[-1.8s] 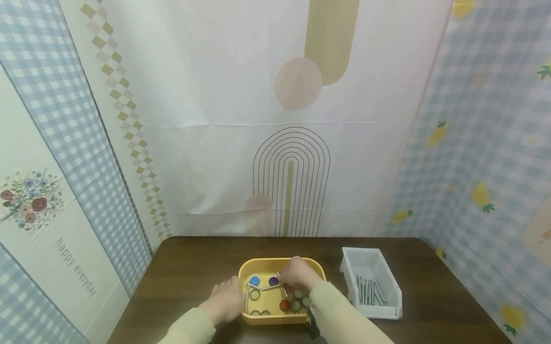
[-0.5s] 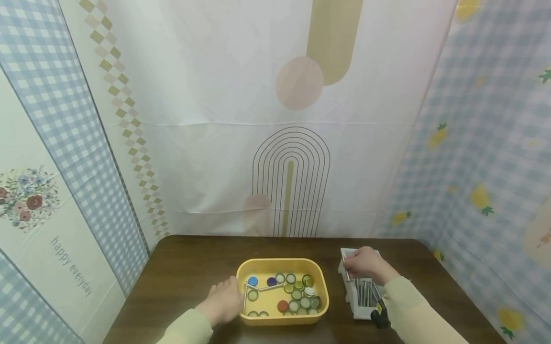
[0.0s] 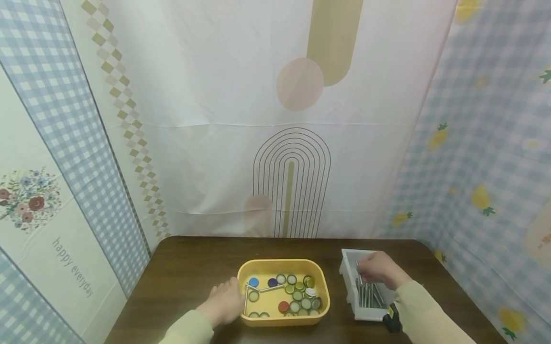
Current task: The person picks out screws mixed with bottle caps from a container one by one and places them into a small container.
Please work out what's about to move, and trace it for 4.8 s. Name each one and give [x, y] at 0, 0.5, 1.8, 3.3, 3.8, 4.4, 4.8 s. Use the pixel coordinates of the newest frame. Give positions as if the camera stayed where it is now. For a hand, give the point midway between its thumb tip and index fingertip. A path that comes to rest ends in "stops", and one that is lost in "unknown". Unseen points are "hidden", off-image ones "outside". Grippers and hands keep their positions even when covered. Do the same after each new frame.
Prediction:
long silver screw: [360, 275] [367, 285] [365, 289] hidden hidden hidden hidden
right hand: [361, 270] [369, 276] [370, 286] [365, 276] [343, 258] [295, 270] [285, 278]

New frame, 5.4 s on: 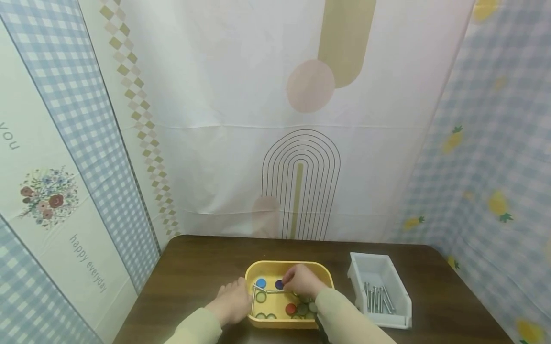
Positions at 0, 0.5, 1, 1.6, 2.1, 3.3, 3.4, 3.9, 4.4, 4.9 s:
long silver screw: [277, 291] [276, 295] [277, 295] [281, 294] [280, 293] [289, 283] [293, 278] [314, 269] [346, 267] [367, 273]
right hand: [287, 287] [283, 293] [286, 297] [289, 297] [291, 295] [298, 288] [300, 285] [317, 272] [348, 269] [375, 277]

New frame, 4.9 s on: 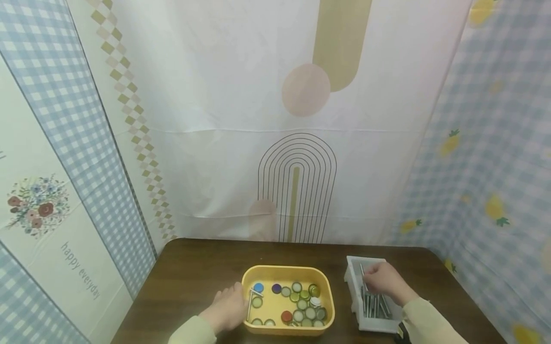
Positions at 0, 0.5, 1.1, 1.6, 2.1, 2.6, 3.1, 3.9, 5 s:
long silver screw: [363, 277] [365, 285] [368, 290] [367, 296] hidden hidden hidden hidden hidden
long silver screw: [257, 293] [257, 293] [257, 293] [257, 293] [257, 293] [257, 293] [257, 293] [257, 293] [269, 286]
right hand: [371, 281] [372, 290] [375, 294] [377, 295] [369, 282] [315, 275] [268, 292] [263, 296] [273, 290]

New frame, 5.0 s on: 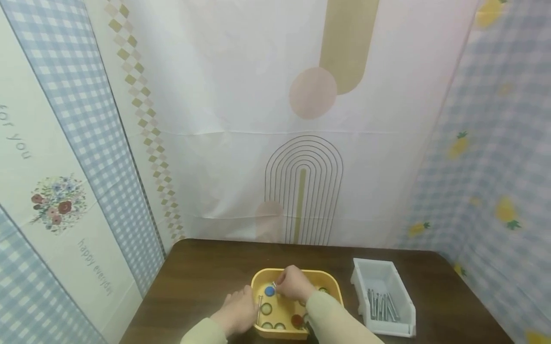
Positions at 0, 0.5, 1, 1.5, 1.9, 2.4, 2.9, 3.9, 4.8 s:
long silver screw: [275, 286] [286, 284] [294, 281] [309, 280] [326, 276] [348, 276] [372, 280] [378, 292] hidden
right hand: [280, 290] [291, 290] [298, 289] [311, 282] [327, 278] [350, 276] [373, 281] [377, 282] [308, 278]

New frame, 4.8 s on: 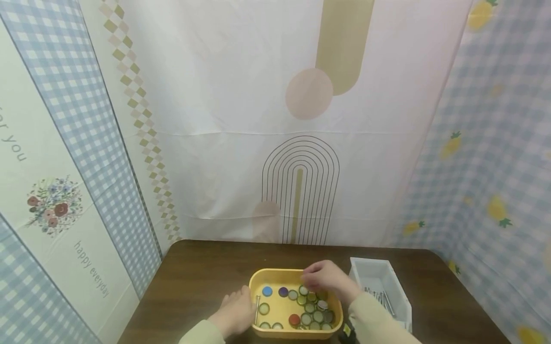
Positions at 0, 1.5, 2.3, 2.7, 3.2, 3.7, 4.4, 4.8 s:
long silver screw: [257, 311] [258, 312] [273, 305] [273, 304] [274, 304] [274, 303] [284, 290] [303, 283]
right hand: [305, 278] [266, 297] [275, 296] [275, 295] [275, 296] [276, 295] [286, 286] [302, 278]

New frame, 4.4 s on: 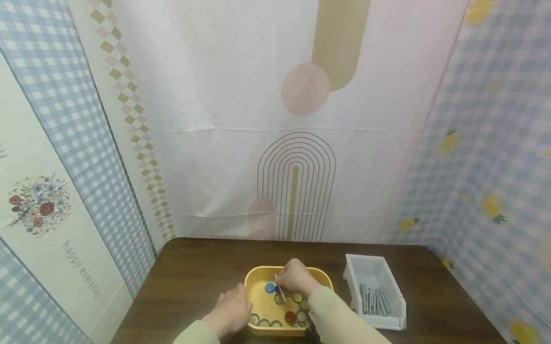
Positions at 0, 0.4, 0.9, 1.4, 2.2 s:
long silver screw: [280, 288] [299, 281] [337, 275] [366, 278] [374, 284]
right hand: [282, 284] [298, 276] [337, 270] [367, 275] [376, 281]

